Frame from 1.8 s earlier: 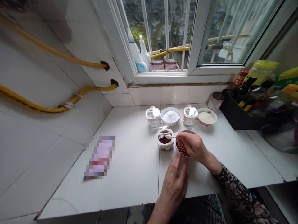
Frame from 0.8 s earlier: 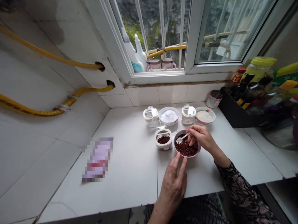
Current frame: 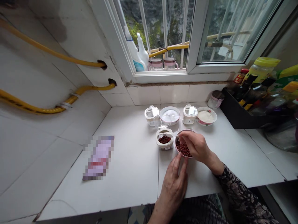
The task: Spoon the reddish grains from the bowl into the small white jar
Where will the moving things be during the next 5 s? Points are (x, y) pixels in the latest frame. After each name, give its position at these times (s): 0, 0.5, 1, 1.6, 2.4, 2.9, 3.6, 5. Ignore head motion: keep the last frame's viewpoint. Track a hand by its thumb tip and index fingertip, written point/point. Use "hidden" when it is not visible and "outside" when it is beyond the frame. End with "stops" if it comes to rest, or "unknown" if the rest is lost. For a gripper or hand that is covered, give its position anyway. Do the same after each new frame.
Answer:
small white plastic spoon: (173, 136) (183, 139) (184, 139) (182, 140) (185, 137) (185, 137) (186, 135) (186, 134)
right hand: (184, 137)/(178, 138) (185, 132)/(185, 137) (185, 132)/(186, 137) (184, 133)/(185, 138) (187, 131)/(187, 135) (188, 130)/(187, 135) (188, 129)/(188, 134) (189, 127)/(189, 131)

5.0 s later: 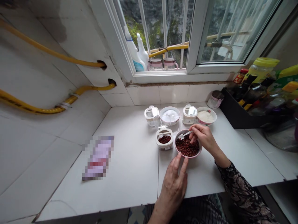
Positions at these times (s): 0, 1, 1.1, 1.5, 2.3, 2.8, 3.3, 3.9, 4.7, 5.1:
small white plastic spoon: (185, 134) (178, 132) (172, 136) (176, 134) (179, 133) (187, 138) (184, 140) (189, 134) (177, 132) (186, 137)
left hand: (181, 172)/(187, 158) (181, 172)/(187, 158) (181, 172)/(187, 158) (181, 172)/(187, 158) (181, 171)/(187, 158) (181, 172)/(187, 158) (181, 172)/(188, 158) (181, 172)/(187, 158) (181, 172)/(186, 158) (179, 148)/(178, 144)
right hand: (189, 127)/(189, 131) (187, 130)/(182, 132) (182, 135)/(176, 136) (187, 135)/(180, 135) (189, 130)/(185, 132) (190, 132)/(189, 137) (186, 133)/(187, 138) (194, 126)/(194, 129) (186, 127)/(183, 130) (196, 128)/(193, 131)

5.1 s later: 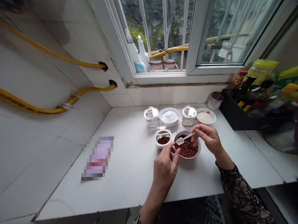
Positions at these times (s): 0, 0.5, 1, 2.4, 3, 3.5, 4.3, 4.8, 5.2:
small white plastic spoon: (185, 138) (189, 135) (190, 136) (186, 137) (185, 138) (184, 132) (186, 133) (184, 138) (185, 136)
left hand: (177, 149)/(177, 145) (180, 142)/(182, 148) (179, 162)/(185, 155) (175, 167)/(187, 157) stops
right hand: (195, 129)/(192, 132) (198, 127)/(195, 131) (193, 131)/(191, 135) (188, 131)/(188, 136) (187, 131)/(187, 136) (191, 125)/(189, 129) (191, 129)/(189, 131) (188, 132)/(188, 135) (190, 128)/(190, 131)

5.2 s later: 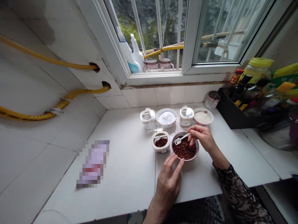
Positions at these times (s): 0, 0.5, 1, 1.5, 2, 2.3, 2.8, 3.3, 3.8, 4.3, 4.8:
small white plastic spoon: (183, 138) (168, 140) (181, 141) (183, 138) (183, 139) (184, 139) (183, 137) (171, 138) (182, 141) (184, 139) (171, 137)
right hand: (188, 130)/(188, 132) (177, 143)/(170, 143) (185, 134)/(183, 139) (187, 131)/(186, 135) (186, 133)/(186, 136) (187, 132)/(187, 135) (188, 129)/(188, 132) (183, 137)/(177, 138) (186, 134)/(184, 139) (188, 131)/(188, 134) (180, 135)/(175, 136)

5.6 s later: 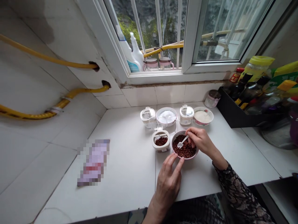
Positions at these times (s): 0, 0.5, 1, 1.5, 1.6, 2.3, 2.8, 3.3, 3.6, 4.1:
small white plastic spoon: (183, 141) (184, 143) (184, 144) (184, 140) (183, 136) (184, 136) (183, 141) (184, 139) (179, 133) (178, 133)
right hand: (186, 133)/(186, 138) (187, 134)/(187, 139) (186, 135)/(186, 139) (188, 130)/(188, 133) (188, 127)/(187, 131) (190, 129)/(187, 133) (187, 134)/(185, 138) (188, 131)/(188, 134) (187, 127)/(185, 129) (187, 130)/(183, 133)

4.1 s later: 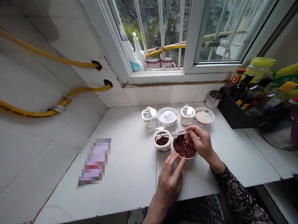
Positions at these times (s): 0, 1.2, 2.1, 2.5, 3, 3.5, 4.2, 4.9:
small white plastic spoon: (179, 133) (181, 141) (178, 130) (174, 133) (181, 138) (183, 135) (182, 134) (184, 138)

